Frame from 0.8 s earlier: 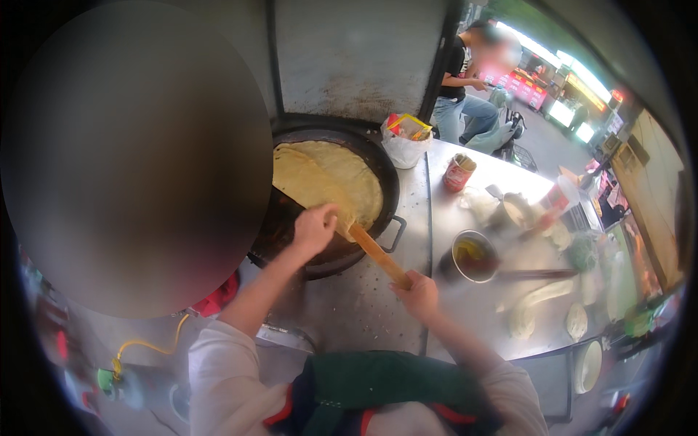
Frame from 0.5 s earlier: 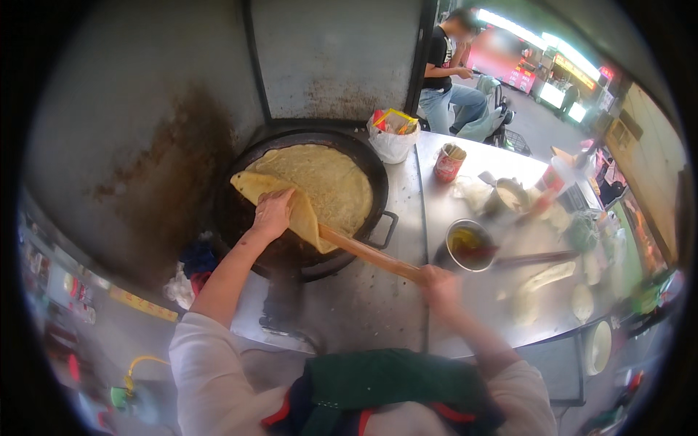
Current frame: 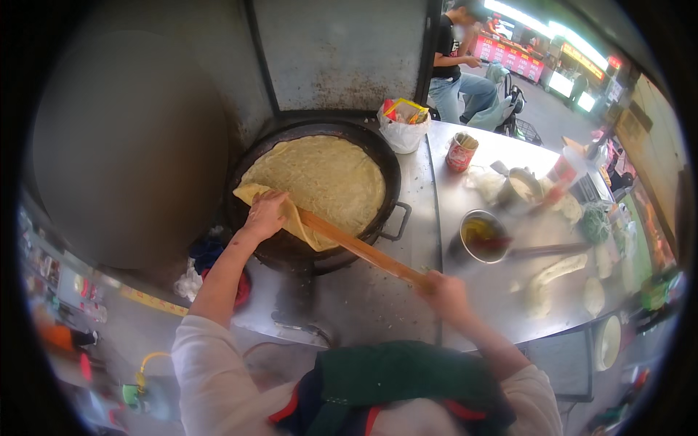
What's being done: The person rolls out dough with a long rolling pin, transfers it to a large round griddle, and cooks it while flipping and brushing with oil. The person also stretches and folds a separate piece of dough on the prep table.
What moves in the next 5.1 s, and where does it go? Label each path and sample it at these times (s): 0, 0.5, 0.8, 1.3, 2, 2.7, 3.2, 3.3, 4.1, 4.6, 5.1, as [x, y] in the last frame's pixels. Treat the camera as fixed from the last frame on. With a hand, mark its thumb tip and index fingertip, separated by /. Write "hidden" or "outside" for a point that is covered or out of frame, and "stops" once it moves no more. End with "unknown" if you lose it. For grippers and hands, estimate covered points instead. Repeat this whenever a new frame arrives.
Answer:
long flat wooden stick: [351, 243] [363, 236] [400, 191] [342, 190] [405, 179] [361, 170] [398, 180] [400, 182] [400, 172] [321, 196] [318, 196]
large round flatbread: [313, 191] [309, 193] [307, 193] [305, 195] [304, 193] [309, 192] [308, 193] [307, 194] [304, 194] [296, 196] [302, 194]
left hand: [282, 218]/[286, 193] [281, 229]/[288, 213] [278, 216]/[277, 208] [279, 222]/[277, 214] [266, 218]/[263, 219] [328, 229]/[312, 231] [347, 252]/[331, 266] [340, 254]/[324, 267] [284, 226]/[271, 227] [380, 238]/[373, 228] [364, 279]/[350, 295]
right hand: [419, 292]/[429, 283] [439, 303]/[435, 273] [455, 269]/[455, 239] [388, 255]/[388, 225] [475, 237]/[464, 210] [430, 206]/[414, 183] [467, 235]/[447, 209] [472, 238]/[452, 211] [475, 218]/[453, 191] [419, 232]/[389, 209] [391, 255]/[373, 226]

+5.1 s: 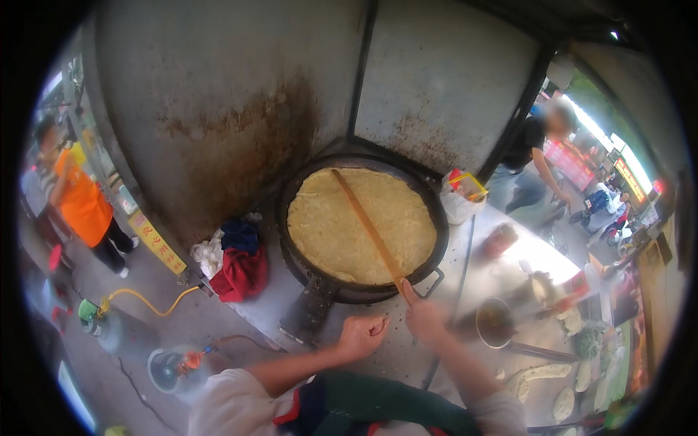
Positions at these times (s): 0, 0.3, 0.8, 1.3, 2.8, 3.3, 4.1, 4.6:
long flat wooden stick: [372, 232] [360, 247] [396, 257] [430, 234] [371, 236] [361, 289] [506, 287] [434, 238]
large round flatbread: [361, 225] [362, 225] [360, 224] [352, 222] [364, 224] [378, 226] [386, 230] [373, 222]
left hand: [388, 323]/[369, 331] [368, 324]/[349, 334] [356, 318]/[338, 328] [344, 317]/[328, 329] [337, 300]/[318, 313] [322, 279]/[307, 292] [317, 238]/[310, 228] [404, 274]/[399, 263]
right hand: [413, 310]/[408, 279] [403, 327]/[398, 295] [469, 346]/[456, 317] [523, 269]/[494, 252] [403, 315]/[403, 283] [421, 368]/[412, 335] [540, 332]/[532, 307] [477, 301]/[474, 277]

